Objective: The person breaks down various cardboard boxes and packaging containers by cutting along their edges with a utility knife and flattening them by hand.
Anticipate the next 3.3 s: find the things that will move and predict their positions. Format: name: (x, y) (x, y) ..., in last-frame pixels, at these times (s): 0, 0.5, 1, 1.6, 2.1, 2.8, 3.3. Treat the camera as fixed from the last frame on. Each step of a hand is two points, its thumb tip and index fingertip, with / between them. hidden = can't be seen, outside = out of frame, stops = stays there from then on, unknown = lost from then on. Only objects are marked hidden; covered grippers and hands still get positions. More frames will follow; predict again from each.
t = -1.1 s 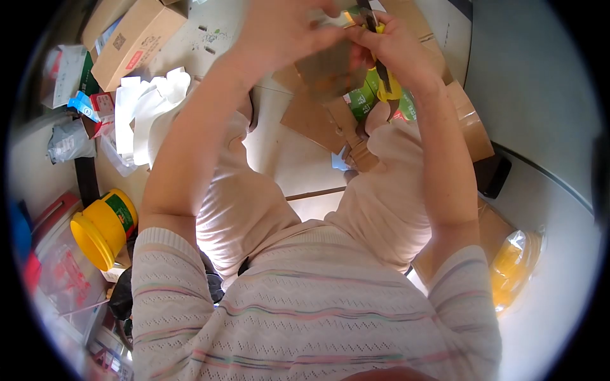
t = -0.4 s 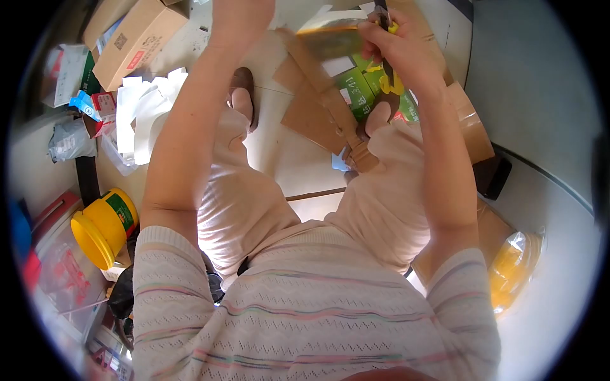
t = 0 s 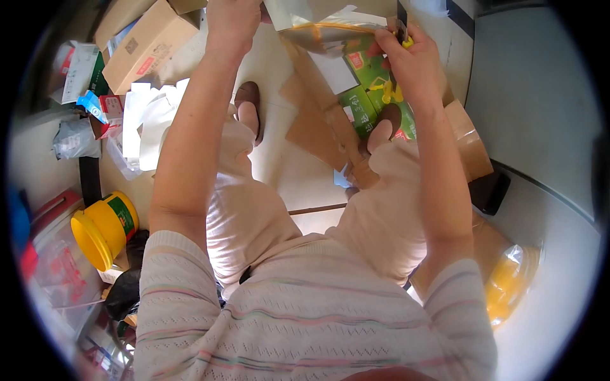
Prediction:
small gold carton with white inside: (329, 29) (357, 37) (362, 41) (350, 12) (153, 105) (153, 114) (153, 114)
yellow and black utility knife: (405, 36) (431, 41) (404, 41) (411, 25) (367, 28) (353, 36) (400, 42)
left hand: outside outside (321, 74)/(327, 44) (288, 24)/(301, 10) (146, 110)/(151, 96) (194, 102)/(195, 103) (218, 30)/(213, 29)
right hand: (381, 34)/(380, 40) (409, 29)/(406, 28) (382, 30)/(383, 32) (384, 10)/(388, 9) (344, 21)/(347, 5) (335, 38)/(332, 22) (386, 44)/(383, 34)

